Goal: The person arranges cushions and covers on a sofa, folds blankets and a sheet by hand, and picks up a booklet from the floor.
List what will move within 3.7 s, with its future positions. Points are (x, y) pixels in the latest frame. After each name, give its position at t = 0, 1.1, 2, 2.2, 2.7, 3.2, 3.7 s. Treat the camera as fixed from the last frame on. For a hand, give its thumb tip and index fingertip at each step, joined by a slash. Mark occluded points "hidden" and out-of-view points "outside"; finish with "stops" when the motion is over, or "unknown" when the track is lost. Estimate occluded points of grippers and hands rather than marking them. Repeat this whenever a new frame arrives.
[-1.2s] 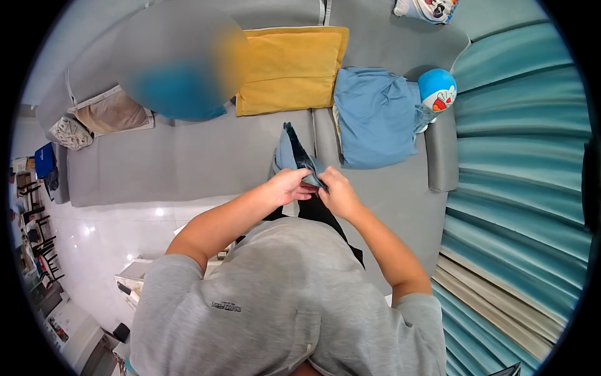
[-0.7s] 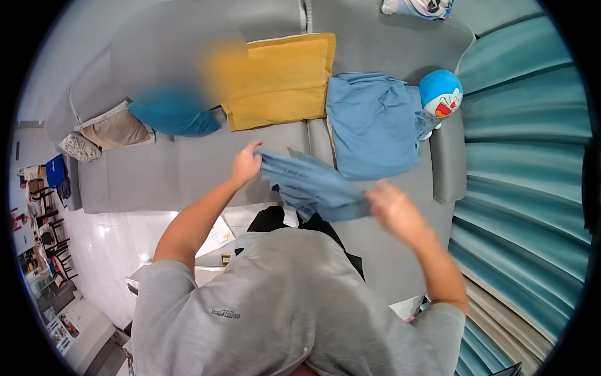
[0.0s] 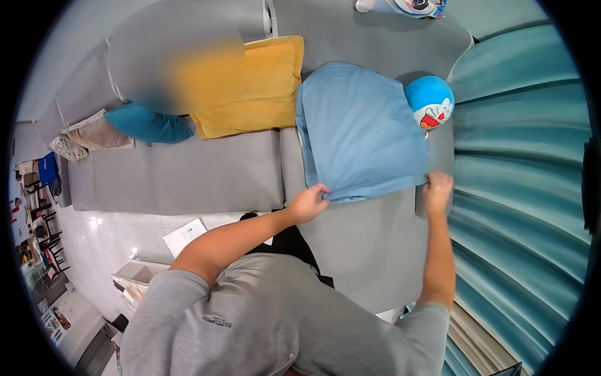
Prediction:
light blue cushion cover: (362, 136) (352, 151) (352, 151) (352, 151) hidden hidden hidden
white booklet: (185, 237) (185, 237) (185, 237) (185, 237) (185, 237) (192, 242) (147, 254)
left hand: (325, 203)/(324, 194) (229, 296)/(231, 296) (187, 302)/(185, 306) (172, 292)/(169, 300) (165, 287)/(159, 296) stops
right hand: (429, 183)/(428, 176) (308, 159)/(319, 144) (192, 240)/(196, 235) (186, 235)/(188, 228) (183, 236)/(183, 227) (187, 235)/(188, 231) (152, 255)/(150, 255)

